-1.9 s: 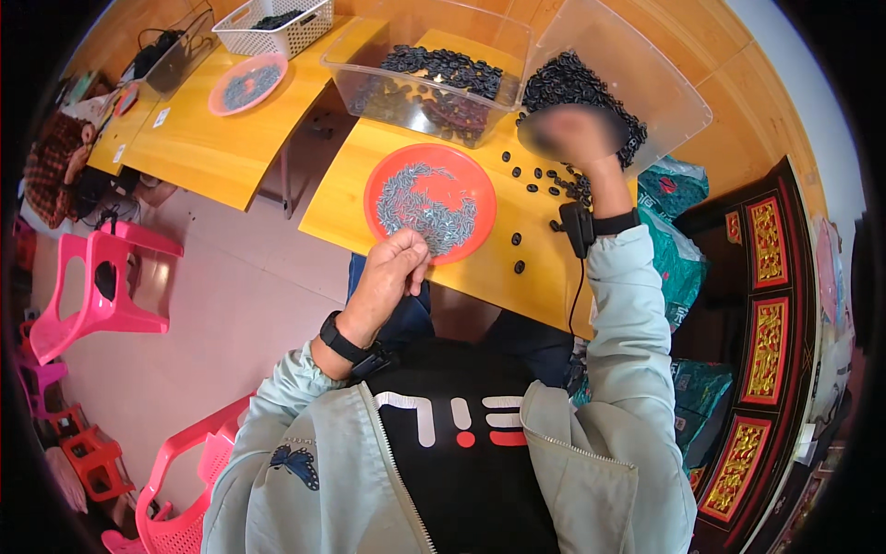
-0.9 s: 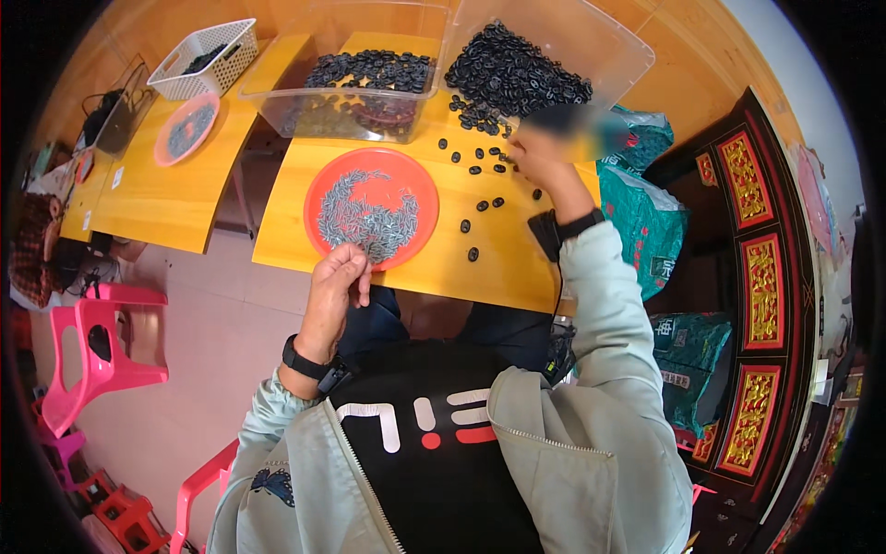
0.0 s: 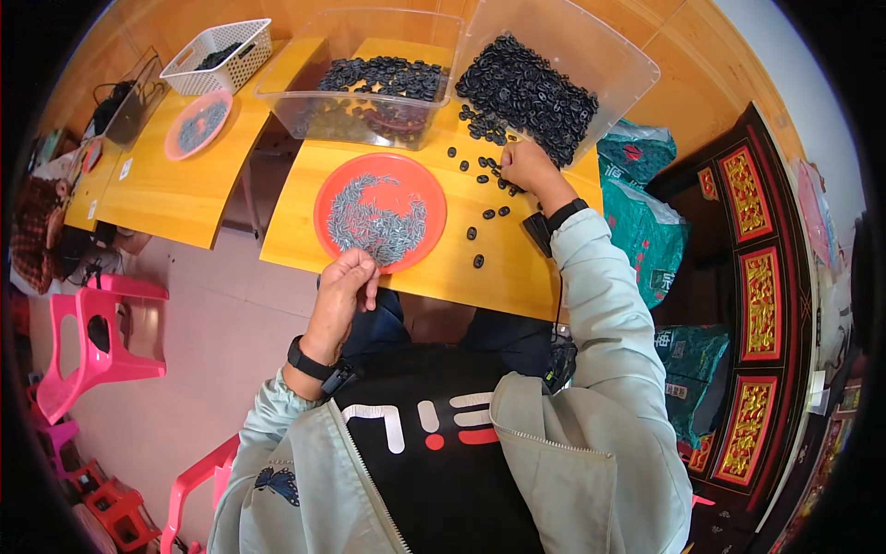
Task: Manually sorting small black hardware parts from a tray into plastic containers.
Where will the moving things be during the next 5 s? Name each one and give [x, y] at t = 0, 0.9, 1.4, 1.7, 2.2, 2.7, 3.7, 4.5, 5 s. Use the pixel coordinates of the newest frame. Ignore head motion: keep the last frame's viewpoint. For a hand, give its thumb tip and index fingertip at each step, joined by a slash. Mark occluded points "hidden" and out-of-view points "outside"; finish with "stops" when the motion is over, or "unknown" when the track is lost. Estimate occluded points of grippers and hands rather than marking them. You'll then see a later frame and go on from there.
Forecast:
black oval plastic piece: hidden [390, 244] [385, 254] [382, 250] [382, 253] [365, 247] [345, 250] stops
right hand: [508, 167]/[509, 168] [400, 240]/[395, 234] [392, 255]/[384, 246] [390, 255]/[386, 246] [392, 254]/[392, 254] [403, 206]/[404, 208] [404, 180]/[403, 177] [380, 200]/[375, 197] [377, 209]/[373, 203]

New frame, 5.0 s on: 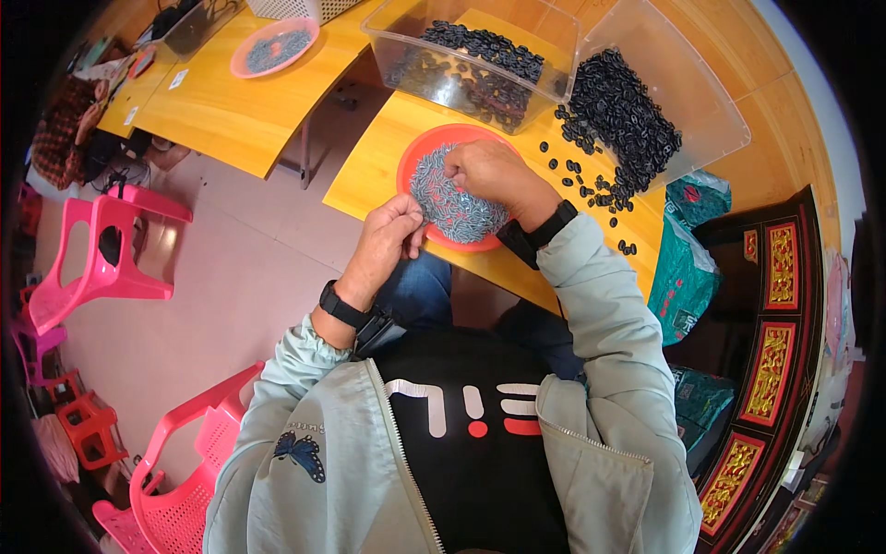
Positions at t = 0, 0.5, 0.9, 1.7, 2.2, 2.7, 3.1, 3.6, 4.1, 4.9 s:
black oval plastic piece: [424, 216] [427, 216] [430, 217] [423, 212] [429, 213] [447, 208] [457, 213] stops
right hand: [459, 181]/[454, 174] [463, 178]/[469, 173] [477, 175]/[478, 170] [475, 191]/[477, 190] [473, 204]/[472, 196] [481, 209]/[479, 209] [472, 214]/[473, 217] [473, 207]/[463, 210] [474, 202]/[466, 204] [464, 215]/[461, 217]

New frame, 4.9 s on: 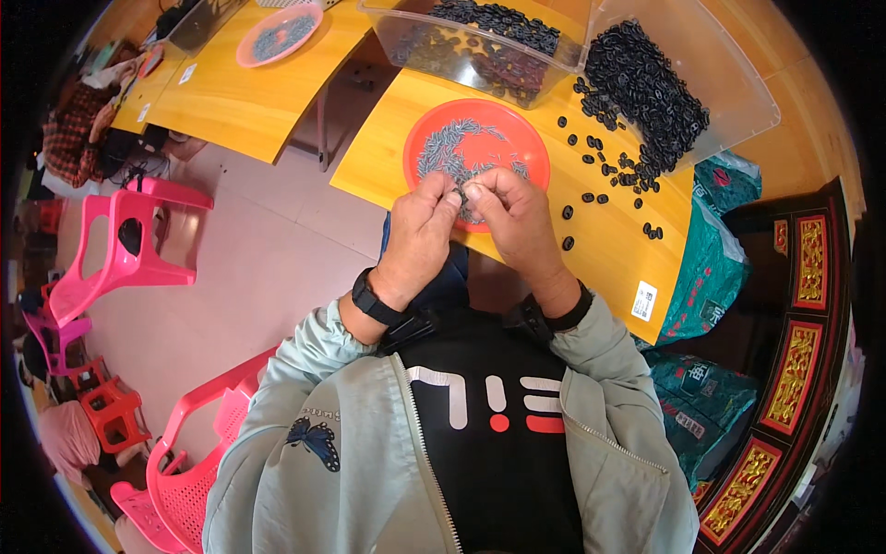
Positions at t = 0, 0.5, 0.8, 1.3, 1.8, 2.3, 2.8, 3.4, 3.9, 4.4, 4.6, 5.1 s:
black oval plastic piece: [460, 194] [459, 196] [444, 187] [448, 190] [468, 191] [485, 192] [481, 197] [479, 197] [483, 201] [489, 209] [488, 214] [488, 218]
black oval plastic cap: hidden [594, 197] [593, 195] [591, 192] [578, 163] [500, 182] [501, 186] [493, 191] [498, 194] [508, 200] [505, 205] [503, 212]
left hand: [455, 201]/[454, 203] [454, 202]/[459, 209] [440, 191]/[445, 201] [443, 192]/[447, 199] [464, 192]/[465, 199] [482, 190]/[483, 199] [477, 199]/[475, 209] [475, 196]/[473, 208] [479, 197]/[476, 209] [483, 210]/[481, 190] [485, 218]/[482, 194] [485, 222]/[484, 202]
right hand: [472, 194]/[469, 196] [473, 197]/[472, 198] [543, 176]/[539, 170] [590, 194]/[586, 185] [582, 163]/[576, 154] [506, 187]/[503, 184] [509, 187]/[502, 178] [498, 198]/[493, 189] [486, 214]/[492, 186] [496, 220]/[497, 191] [496, 225]/[495, 195] [498, 233]/[495, 204]

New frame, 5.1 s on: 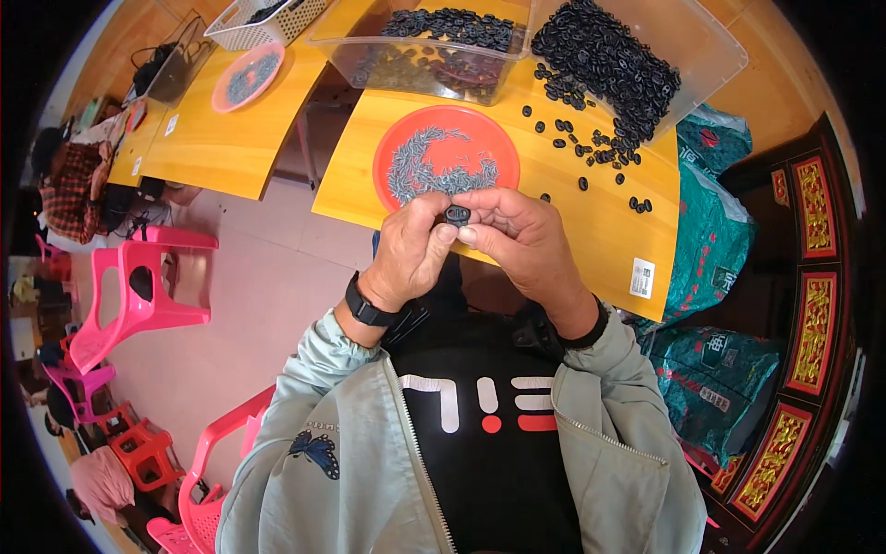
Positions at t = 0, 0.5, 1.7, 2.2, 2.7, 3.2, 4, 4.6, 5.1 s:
left hand: [452, 226]/[447, 207] [453, 217]/[453, 206] [445, 216]/[443, 217] [440, 214]/[438, 215] [441, 215]/[440, 219] [423, 207]/[422, 209] [335, 215]/[340, 216] stops
right hand: [466, 235]/[458, 206] [465, 225]/[457, 204] [570, 144]/[570, 135] [568, 149]/[571, 144] [562, 142]/[563, 137] [570, 52]/[573, 51] [483, 35]/[463, 19] [469, 25]/[464, 24] outside

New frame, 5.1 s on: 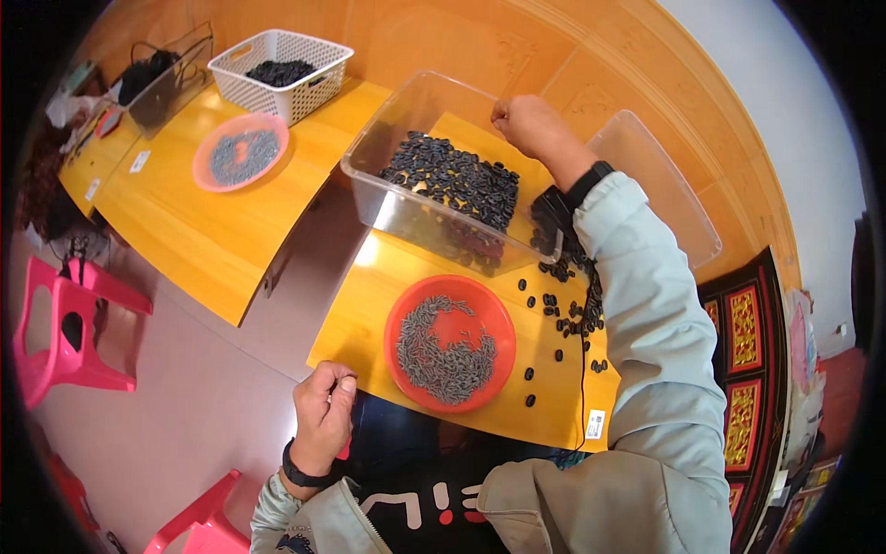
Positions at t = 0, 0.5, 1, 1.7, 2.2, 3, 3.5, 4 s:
black oval plastic piece: hidden hidden hidden hidden hidden [451, 409] [429, 392] [414, 388]
left hand: [349, 381]/[349, 382] [412, 380]/[412, 386] [456, 395]/[455, 401] [445, 394]/[444, 402] [451, 409]/[462, 411] [446, 406]/[447, 416] [428, 393]/[430, 400] [410, 389]/[415, 396]
right hand: [501, 125]/[501, 122] [638, 311]/[637, 301] [572, 312]/[568, 305] [553, 319]/[547, 310] [466, 418]/[456, 412] [458, 411]/[456, 411] [489, 344]/[486, 340] [479, 305]/[480, 301]

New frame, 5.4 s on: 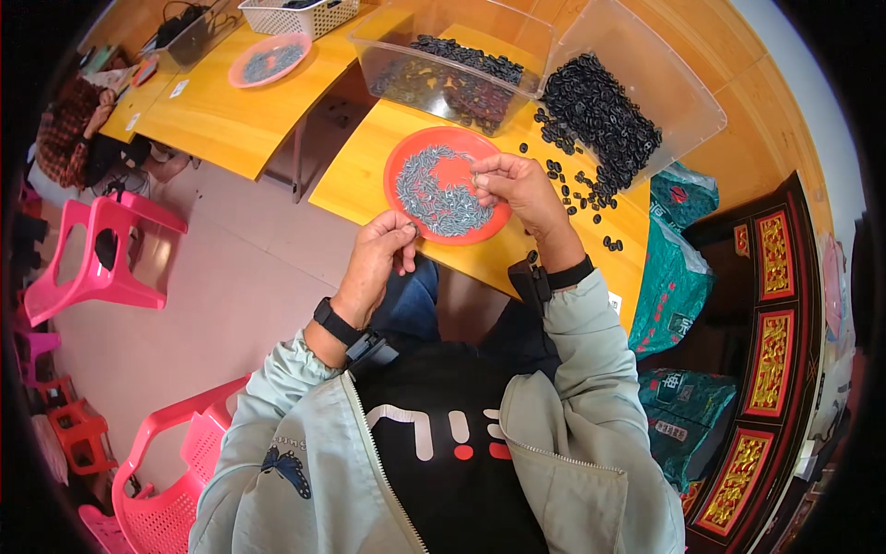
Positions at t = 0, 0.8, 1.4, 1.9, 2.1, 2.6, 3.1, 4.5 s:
black oval plastic piece: [414, 226] [435, 221] [428, 215] [411, 216] [410, 216] [409, 215] [408, 215] [399, 208]
left hand: [410, 225]/[414, 235] [431, 220]/[434, 231] [424, 216]/[427, 224] [407, 216]/[414, 223] [407, 218]/[415, 223] [408, 217]/[414, 224] [407, 217]/[412, 223] [395, 207]/[402, 215]
right hand: [479, 177]/[472, 172] [480, 203]/[469, 204] [476, 198]/[471, 202] [448, 195]/[439, 191] [463, 181]/[456, 175] [448, 201]/[445, 195] [462, 200]/[459, 194] [519, 180]/[519, 181]

